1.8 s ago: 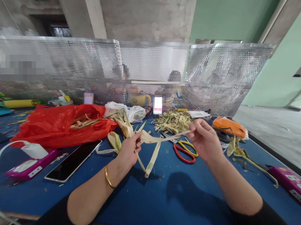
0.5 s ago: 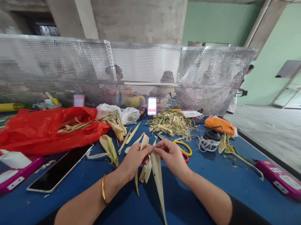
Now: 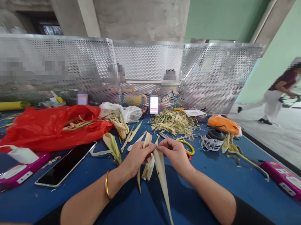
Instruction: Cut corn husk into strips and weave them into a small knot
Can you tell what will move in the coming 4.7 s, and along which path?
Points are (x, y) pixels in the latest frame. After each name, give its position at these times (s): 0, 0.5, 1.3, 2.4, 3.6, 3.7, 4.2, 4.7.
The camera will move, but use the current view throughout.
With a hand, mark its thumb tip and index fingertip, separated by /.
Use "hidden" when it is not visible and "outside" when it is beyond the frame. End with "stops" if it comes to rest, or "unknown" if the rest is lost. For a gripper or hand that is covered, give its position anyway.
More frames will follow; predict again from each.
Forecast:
pale corn husk split into strips: (161, 174) (160, 176) (159, 170) (150, 159) (157, 175) (157, 174) (157, 176) (157, 178)
left hand: (159, 144)/(154, 153) (158, 145)/(154, 154) (160, 143)/(152, 150) (152, 136)/(151, 137) (160, 144)/(159, 148) (161, 145)/(159, 149) (161, 144)/(159, 152) (160, 145)/(158, 152)
right hand: (157, 147)/(160, 149) (158, 147)/(160, 151) (160, 143)/(164, 148) (198, 122)/(193, 121) (160, 145)/(165, 149) (161, 145)/(164, 147) (161, 146)/(163, 150) (161, 146)/(162, 152)

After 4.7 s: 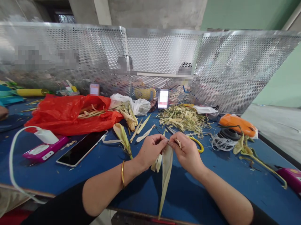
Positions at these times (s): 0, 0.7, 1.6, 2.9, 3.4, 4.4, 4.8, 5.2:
pale corn husk split into strips: (166, 171) (161, 163) (148, 138) (161, 154) (161, 157) (160, 159) (161, 160) (158, 164)
left hand: (171, 140)/(168, 146) (169, 136)/(166, 144) (152, 121)/(152, 125) (174, 136)/(175, 142) (168, 137)/(170, 146) (170, 140)/(170, 147) (169, 141)/(172, 147) (169, 147)/(172, 153)
right hand: (171, 141)/(172, 147) (172, 139)/(174, 143) (241, 157)/(250, 174) (178, 124)/(169, 127) (164, 136)/(165, 133) (169, 134)/(169, 132) (169, 136)/(170, 138) (167, 137)/(168, 140)

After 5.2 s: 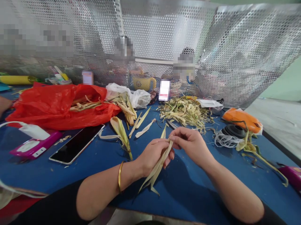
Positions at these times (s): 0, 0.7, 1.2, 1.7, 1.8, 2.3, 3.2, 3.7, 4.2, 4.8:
pale corn husk split into strips: (160, 164) (156, 170) (229, 107) (198, 118) (190, 118) (164, 136) (181, 135) (183, 136) (177, 140) (161, 156)
folded pale corn husk: (163, 134) (163, 134) (160, 158) (142, 129) (139, 136) stops
left hand: (171, 145)/(174, 152) (177, 141)/(176, 154) (171, 142)/(169, 149) (157, 132)/(161, 134) (171, 131)/(176, 137) (166, 127)/(168, 131) (177, 142)/(177, 152) (180, 139)/(179, 149) (176, 142)/(177, 147) (171, 141)/(171, 145)
right hand: (170, 136)/(171, 139) (172, 134)/(177, 140) (256, 103)/(256, 115) (213, 115)/(211, 119) (205, 120)/(202, 123) (167, 157)/(166, 154) (175, 135)/(177, 139) (179, 136)/(180, 137) (179, 134)/(182, 138) (210, 143)/(206, 143)

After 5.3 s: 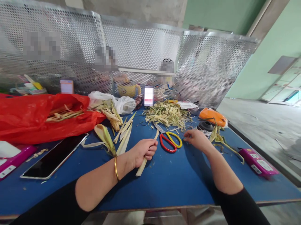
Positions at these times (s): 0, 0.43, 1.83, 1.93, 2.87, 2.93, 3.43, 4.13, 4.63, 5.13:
pale corn husk split into strips: (147, 157) (146, 157) (145, 154) (143, 151) (142, 149) (142, 150) (142, 151) (144, 152) (148, 156) (144, 154)
scissors with red and yellow handles: (168, 139) (168, 139) (168, 139) (166, 141) (201, 165) (201, 166) (190, 156) (183, 156) stops
length of thin white thread: (185, 135) (184, 132) (156, 154) (155, 150) (153, 142) (153, 142) (154, 143) (157, 141) (162, 145) (159, 145)
left hand: (155, 143)/(155, 145) (155, 142)/(155, 144) (157, 140)/(154, 143) (154, 137)/(152, 140) (152, 135)/(151, 138) (152, 135)/(151, 138) (154, 136)/(152, 140) (160, 135)/(157, 142) (164, 139)/(163, 146) (157, 135)/(157, 139)
right hand: (186, 139)/(184, 138) (185, 137)/(184, 139) (164, 159)/(160, 161) (172, 146)/(169, 146) (196, 165)/(192, 161) (196, 162)/(191, 161) (180, 151)/(181, 151) (159, 132)/(157, 131) (159, 135)/(162, 140) (156, 142)/(160, 145)

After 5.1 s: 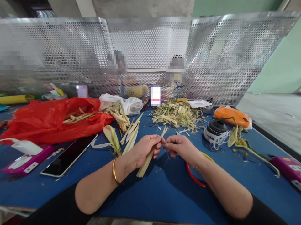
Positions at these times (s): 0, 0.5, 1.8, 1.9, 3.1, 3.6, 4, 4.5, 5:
pale corn husk split into strips: (149, 158) (149, 158) (142, 149) (144, 149) (152, 144) (156, 132) (158, 154) (159, 143) (158, 133)
length of thin white thread: (166, 149) (170, 142) (165, 146) (167, 146) (163, 142) (166, 135) (170, 150) (162, 145) (162, 136)
left hand: (163, 137)/(164, 142) (165, 139)/(165, 146) (160, 146)/(160, 153) (162, 151)/(162, 158) (159, 143)/(159, 147) (159, 132)/(162, 139) (167, 155)/(167, 163) (161, 142)/(161, 149) (160, 133)/(161, 140)
right hand: (161, 145)/(167, 149) (174, 131)/(177, 135) (168, 143)/(167, 148) (169, 142)/(169, 147) (165, 146)/(169, 154) (171, 134)/(173, 141) (168, 138)/(172, 144) (164, 141)/(166, 148) (170, 134)/(171, 139)

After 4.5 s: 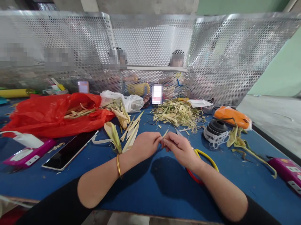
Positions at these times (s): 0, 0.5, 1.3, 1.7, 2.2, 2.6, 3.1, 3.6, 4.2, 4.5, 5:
pale corn husk split into strips: (159, 141) (158, 130) (161, 133) (162, 138) (153, 150) (147, 159) (148, 160) (152, 160) (150, 160) (150, 162) (149, 164)
length of thin white thread: (162, 142) (163, 134) (164, 136) (163, 140) (167, 146) (166, 145) (167, 139) (162, 141) stops
left hand: (161, 139)/(161, 147) (161, 130)/(161, 138) (164, 132)/(163, 139) (162, 137)/(163, 146) (162, 149)/(165, 157) (168, 146)/(167, 153) (165, 141)/(167, 144) (163, 138)/(166, 140) (166, 139)/(164, 138) (164, 140)/(161, 135) (164, 143)/(165, 138)
right hand: (164, 139)/(166, 146) (170, 132)/(171, 137) (170, 131)/(170, 136) (166, 142)/(167, 150) (168, 134)/(170, 143) (166, 135)/(169, 143) (169, 133)/(170, 140) (164, 142)/(163, 144) (166, 140)/(168, 142) (166, 140)/(167, 143) (164, 141)/(165, 145)

